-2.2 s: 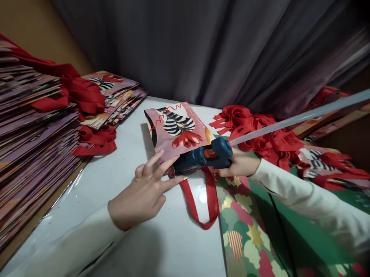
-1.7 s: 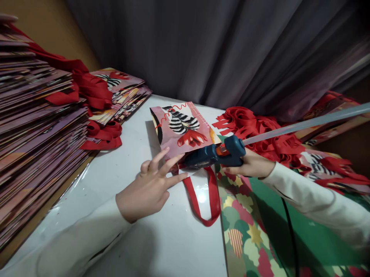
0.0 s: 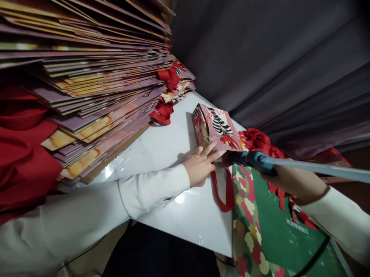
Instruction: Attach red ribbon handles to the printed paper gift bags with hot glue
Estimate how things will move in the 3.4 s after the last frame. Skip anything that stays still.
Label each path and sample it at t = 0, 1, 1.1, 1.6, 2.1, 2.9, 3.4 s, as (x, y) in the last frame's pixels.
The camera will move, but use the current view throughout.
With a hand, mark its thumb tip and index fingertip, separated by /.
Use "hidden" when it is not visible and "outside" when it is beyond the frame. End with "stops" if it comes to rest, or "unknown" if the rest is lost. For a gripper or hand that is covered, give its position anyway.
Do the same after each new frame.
pink printed paper gift bag: (217, 129) (219, 131) (218, 130) (220, 130) (221, 130) (221, 130) (226, 133)
blue hot glue gun: (252, 161) (268, 170) (262, 167) (257, 168) (281, 172) (284, 174) (279, 209)
left hand: (204, 172)/(221, 166) (203, 173)/(217, 169) (203, 172)/(217, 169) (201, 171)/(215, 168) (200, 172)/(215, 169) (201, 169)/(215, 168) (219, 163)/(214, 164)
right hand: (261, 170)/(264, 171) (267, 186)/(263, 171) (261, 183)/(257, 168) (261, 184)/(254, 171) (275, 186)/(269, 170) (279, 189)/(284, 187) (274, 209)/(273, 215)

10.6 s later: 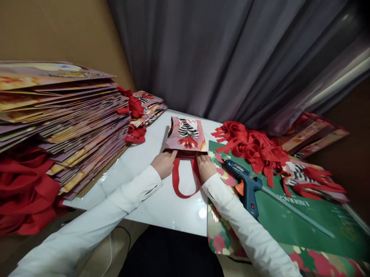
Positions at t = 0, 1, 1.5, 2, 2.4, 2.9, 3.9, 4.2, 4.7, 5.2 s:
pink printed paper gift bag: (187, 136) (185, 140) (187, 146) (185, 148) (185, 148) (186, 147) (183, 142) (182, 140) (180, 136) (178, 136)
red ribbon handle: (186, 195) (184, 185) (179, 196) (179, 189) (181, 193) (183, 194) (185, 140) (180, 135) (183, 132) (181, 131)
red ribbon handle: hidden hidden hidden hidden hidden hidden hidden hidden (222, 125) (202, 172)
left hand: (171, 161)/(177, 151) (179, 158)/(182, 159) (175, 161)/(182, 164) (167, 162)/(176, 164) (162, 164)/(172, 166) (156, 162)/(166, 162) (178, 134)/(181, 133) (178, 125)/(178, 129) (182, 156)/(182, 159) (185, 161)/(183, 158)
right hand: (199, 160)/(196, 154) (191, 158)/(189, 157) (197, 162)/(193, 162) (206, 164)/(198, 163) (205, 167)/(198, 164) (209, 164)/(202, 162) (176, 163)/(174, 163) (217, 143)/(215, 141) (218, 117)/(221, 118) (190, 157)/(195, 162)

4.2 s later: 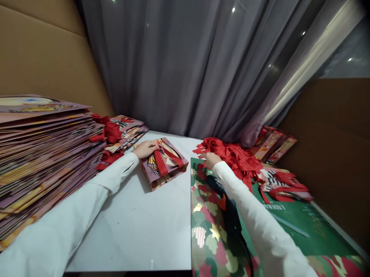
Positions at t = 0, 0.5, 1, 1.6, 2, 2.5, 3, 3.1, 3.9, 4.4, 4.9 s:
pink printed paper gift bag: (164, 162) (159, 159) (159, 159) (162, 155) (162, 153) (163, 153) (164, 153) (165, 153) (167, 154) (166, 153) (157, 146)
red ribbon handle: (161, 157) (162, 155) (162, 153) (162, 148) (159, 146) (158, 145) (158, 146) (158, 147) (160, 149) (156, 153) (142, 151)
red ribbon handle: hidden (200, 144) (184, 194) (181, 192) (181, 191) (182, 190) (181, 192) (181, 192) (177, 198) (177, 198) (174, 190)
left hand: (159, 148)/(160, 151) (161, 179)/(162, 183) (168, 184)/(165, 181) (164, 174)/(161, 174) (158, 173)/(159, 174) (159, 172)/(160, 173) (160, 174)/(163, 171) (161, 174)/(163, 172) (164, 176)/(166, 173) (163, 176)/(166, 173) (157, 168)/(158, 164)
right hand: (198, 161)/(197, 159) (196, 137)/(198, 138) (171, 179)/(176, 184) (162, 181)/(163, 183) (162, 180)/(163, 182) (165, 177)/(165, 180) (163, 178)/(165, 180) (163, 179)/(165, 181) (164, 177)/(168, 180) (163, 177)/(167, 179) (180, 203)/(184, 212)

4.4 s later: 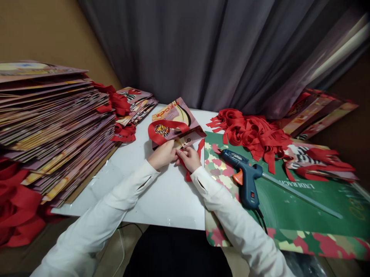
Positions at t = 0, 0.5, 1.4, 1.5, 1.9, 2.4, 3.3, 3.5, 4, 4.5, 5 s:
pink printed paper gift bag: (175, 124) (165, 116) (167, 119) (166, 118) (167, 123) (171, 132) stops
red ribbon handle: (165, 125) (151, 123) (155, 131) (154, 129) (157, 134) (163, 146) stops
red ribbon handle: (189, 169) (186, 162) (213, 178) (214, 178) (230, 175) (195, 189) (194, 193) stops
left hand: (174, 148)/(177, 146) (167, 140)/(169, 136) (170, 143)/(172, 140) (169, 142)/(172, 137) (171, 148)/(174, 146) (180, 156)/(182, 153) (182, 154)/(180, 155) stops
right hand: (174, 149)/(178, 151) (192, 174)/(196, 182) (252, 216)/(256, 218) (255, 216)/(259, 220) (286, 202)/(290, 202) (191, 157)/(194, 159) (189, 157)/(188, 161) (189, 158)/(188, 160) (186, 156)/(187, 159) stops

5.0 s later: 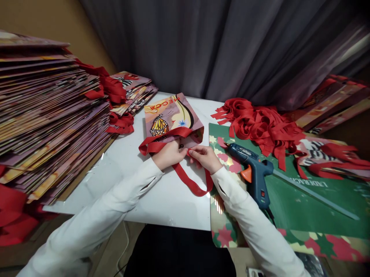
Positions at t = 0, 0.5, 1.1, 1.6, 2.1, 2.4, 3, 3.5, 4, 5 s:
right hand: (188, 151)/(188, 153) (189, 148)/(190, 155) (190, 145)/(193, 151) (189, 148)/(193, 152) (192, 146)/(196, 148) (191, 144)/(195, 148) (192, 144)/(193, 152) (191, 147)/(192, 151) (189, 147)/(189, 154) (194, 136)/(188, 133)

